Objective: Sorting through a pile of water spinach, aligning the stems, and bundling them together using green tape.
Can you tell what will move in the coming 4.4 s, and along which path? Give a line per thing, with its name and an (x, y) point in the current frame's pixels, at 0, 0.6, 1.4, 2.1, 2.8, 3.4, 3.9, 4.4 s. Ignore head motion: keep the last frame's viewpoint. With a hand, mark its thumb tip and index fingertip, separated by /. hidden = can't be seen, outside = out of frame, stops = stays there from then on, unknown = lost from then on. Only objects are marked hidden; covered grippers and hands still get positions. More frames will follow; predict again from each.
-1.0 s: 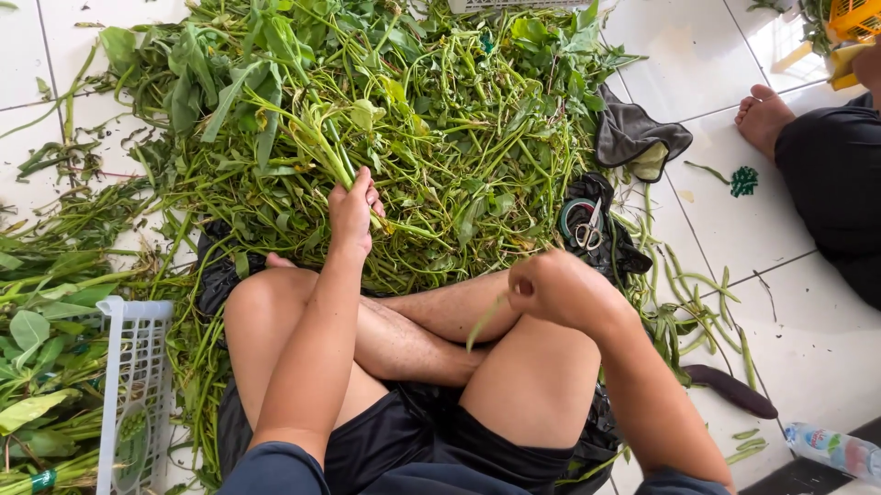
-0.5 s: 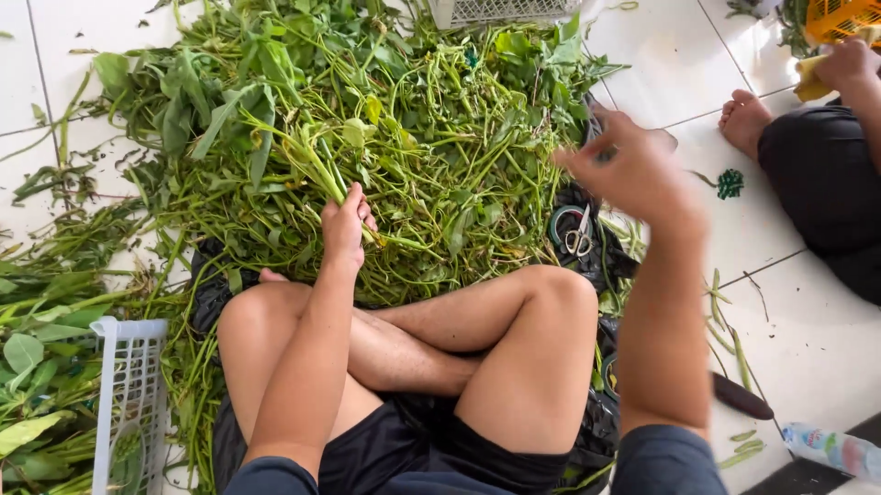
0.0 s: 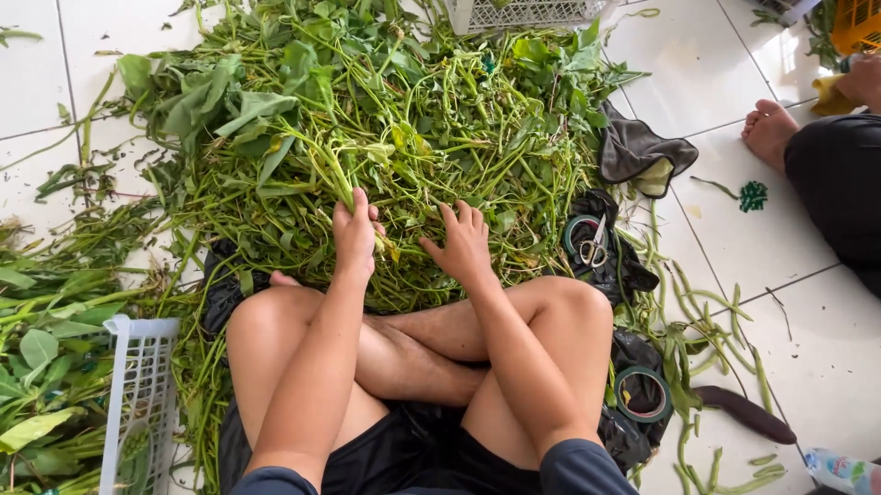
bunch of water spinach: (296, 140) (314, 134) (249, 148) (262, 150) (282, 146) (304, 159) (326, 156) (349, 167)
single leafy water spinach stalk: hidden hidden (453, 118) (420, 58) (420, 82) (385, 150) (397, 147) (420, 153)
left hand: (357, 189)/(365, 197) (374, 185)/(375, 199) (316, 176)/(326, 190) (345, 180)/(352, 186) (359, 192)/(363, 199) (389, 205)/(384, 211) (412, 211)/(406, 209) (405, 212)/(399, 215)
right hand: (423, 238)/(443, 204) (441, 213)/(439, 204) (460, 166)/(473, 148) (478, 40)/(474, 22) (436, 172)/(455, 143) (384, 235)/(394, 224) (410, 227)/(413, 227) (414, 252)/(421, 257)

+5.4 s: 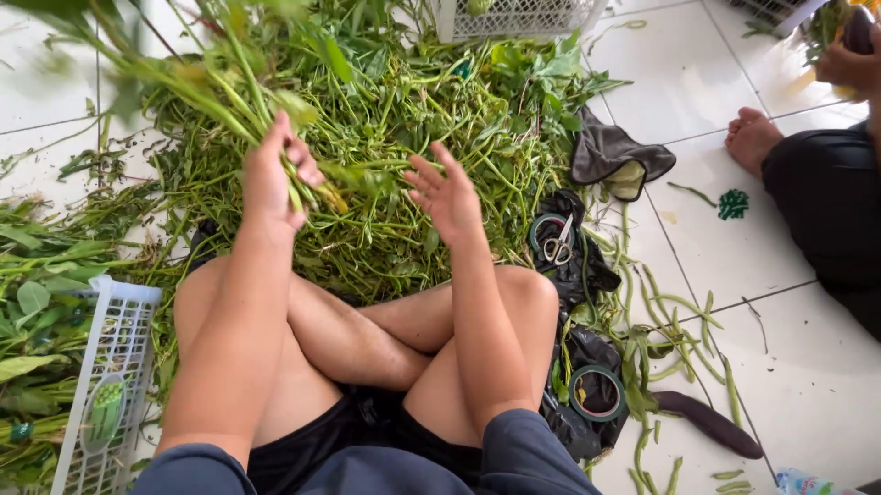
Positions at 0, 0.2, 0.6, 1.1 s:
bunch of water spinach: (200, 76) (306, 106) (409, 122) (143, 141)
left hand: (280, 116)/(292, 140) (357, 184)/(358, 197) (377, 226)/(365, 213) (196, 144)/(211, 166)
right hand: (447, 154)/(439, 145) (403, 164)/(380, 182) (361, 195)/(368, 212) (364, 228)/(374, 214)

